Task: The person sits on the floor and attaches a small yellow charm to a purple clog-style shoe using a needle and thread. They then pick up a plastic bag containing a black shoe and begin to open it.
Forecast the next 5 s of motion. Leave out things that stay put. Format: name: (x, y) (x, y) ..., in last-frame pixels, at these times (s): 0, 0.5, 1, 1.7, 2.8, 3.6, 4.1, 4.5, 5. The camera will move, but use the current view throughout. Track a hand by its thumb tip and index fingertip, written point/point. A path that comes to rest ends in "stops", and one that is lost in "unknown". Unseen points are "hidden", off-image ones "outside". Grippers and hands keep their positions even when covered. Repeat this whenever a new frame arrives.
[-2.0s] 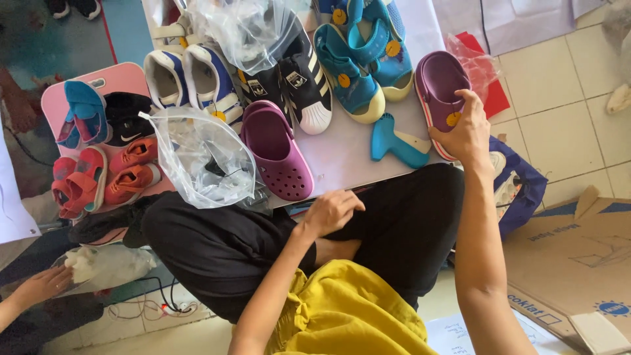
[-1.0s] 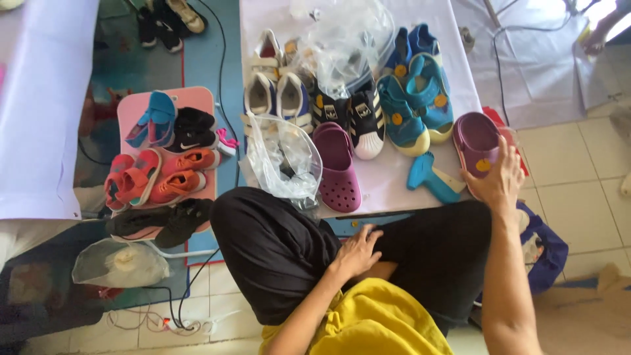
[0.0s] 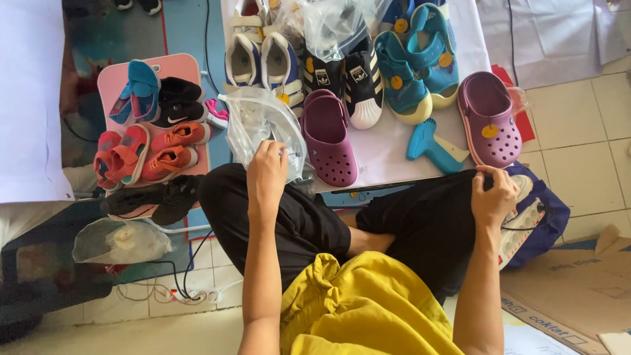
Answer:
clear zip bag of black strings: (264, 133) (261, 139) (265, 139) (291, 155) (319, 173) (318, 171) (305, 166) (305, 160) (302, 160)
left hand: (284, 155)/(283, 148) (265, 150)/(265, 147) (238, 151)/(237, 151) (364, 230)/(362, 229) (337, 200)/(344, 185) (343, 189)/(343, 190) (319, 191)/(318, 193) (296, 178)/(295, 177) (330, 185)/(328, 184)
right hand: (479, 175)/(479, 169) (477, 173)/(474, 169) (477, 175)/(475, 170) (430, 177)/(421, 167) (362, 211)/(352, 199) (357, 211)/(349, 193) (352, 201)/(344, 186) (338, 183)/(324, 170) (320, 199)/(320, 199)

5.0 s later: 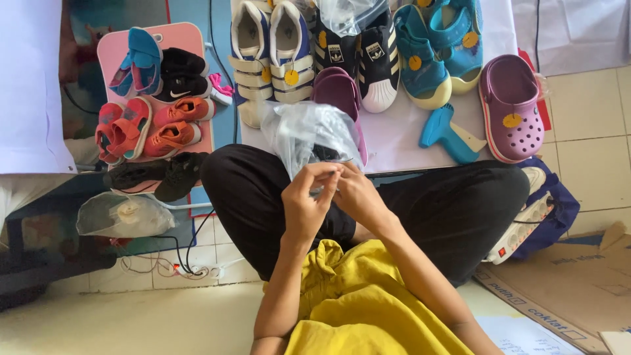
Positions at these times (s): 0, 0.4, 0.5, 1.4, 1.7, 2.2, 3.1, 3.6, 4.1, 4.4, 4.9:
clear zip bag of black strings: (311, 141) (308, 147) (308, 147) (318, 151) (305, 144) (286, 142) (317, 131) (320, 128) stops
left hand: (340, 168)/(338, 168) (341, 176)/(339, 174) (341, 179)/(340, 177) (298, 175)/(307, 161) (282, 152)/(281, 146) (305, 145)/(297, 135) (300, 122)/(306, 135) (303, 135)/(311, 128) (312, 137)/(319, 127) (321, 139)/(322, 127) (327, 138)/(330, 128)
right hand: (327, 182)/(327, 182) (329, 194)/(325, 190) (334, 198)/(331, 193) (374, 207)/(375, 205) (366, 206)/(367, 206) (354, 207)/(349, 205) (326, 137)/(322, 124) (326, 135)/(323, 126) (331, 141)/(331, 129) (327, 147)/(330, 137) (336, 149)/(338, 147)

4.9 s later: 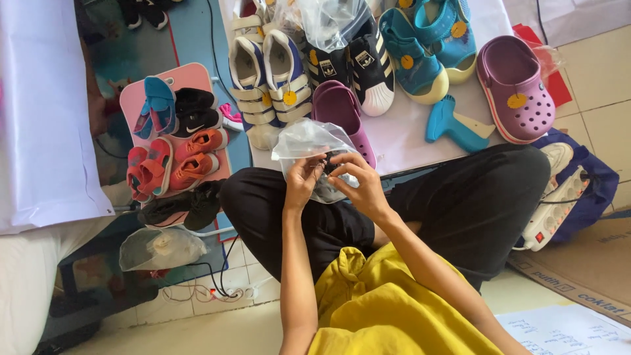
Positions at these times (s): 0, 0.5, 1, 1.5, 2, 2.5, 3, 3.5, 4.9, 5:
thin black string loop: hidden (334, 169) (351, 169) (343, 175) (347, 181) (340, 179) (346, 187) (353, 189) stops
left hand: (323, 167)/(324, 157) (320, 165)/(321, 156) (303, 183)/(323, 169) (337, 175)/(332, 169) (349, 186)/(344, 182) (333, 179)/(324, 155) (320, 176)/(313, 163) (348, 193)/(349, 188) (339, 189)/(335, 184) (323, 187)/(318, 181)
right hand: (328, 178)/(330, 176) (349, 172)/(349, 172) (368, 170)/(365, 171) (355, 181)/(348, 178) (362, 181)/(350, 173) (359, 192)/(346, 175) (365, 195)/(362, 203) (370, 195)/(367, 203) (368, 188)/(358, 189) (370, 189)/(361, 191)

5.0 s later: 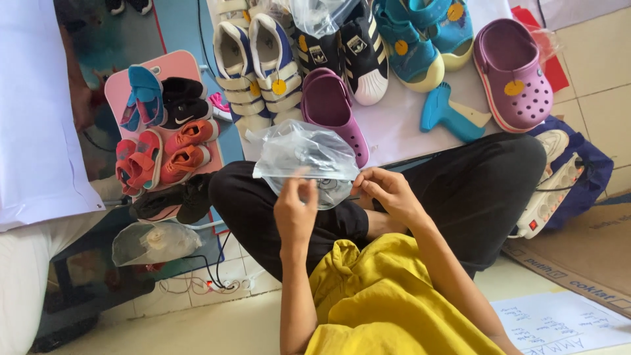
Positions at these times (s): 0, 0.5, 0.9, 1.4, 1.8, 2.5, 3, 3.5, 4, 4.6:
clear zip bag of black strings: (307, 163) (307, 161) (307, 161) (301, 157) (292, 151) (258, 132) (260, 130) (261, 140) stops
thin black string loop: (350, 183) hidden hidden hidden hidden hidden hidden (362, 212) (370, 219) (383, 202)
left hand: (315, 181)/(310, 175) (341, 194)/(340, 184) (340, 188)/(332, 187) (347, 185)/(325, 166) (349, 185)/(317, 161) (282, 143)/(273, 139) (285, 140)/(263, 129) (350, 201)/(353, 183) (376, 223)/(376, 212) (341, 191)/(339, 192)
right hand: (364, 182)/(354, 184) (356, 233)/(354, 242) (361, 248)/(365, 262) (389, 245)/(391, 260) (382, 238)/(382, 254) (386, 228)/(381, 241) (384, 227)/(379, 239) (375, 218)/(367, 223) (383, 211)/(374, 211) (410, 211)/(403, 211)

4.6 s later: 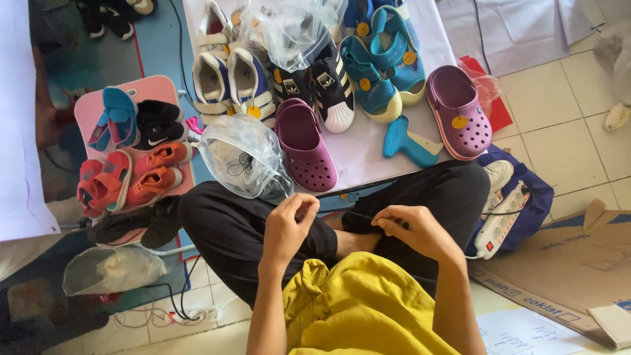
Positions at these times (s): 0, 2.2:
left hand: (317, 205)/(316, 205) (270, 40)/(268, 43)
right hand: (381, 223)/(375, 223) (446, 190)/(442, 184)

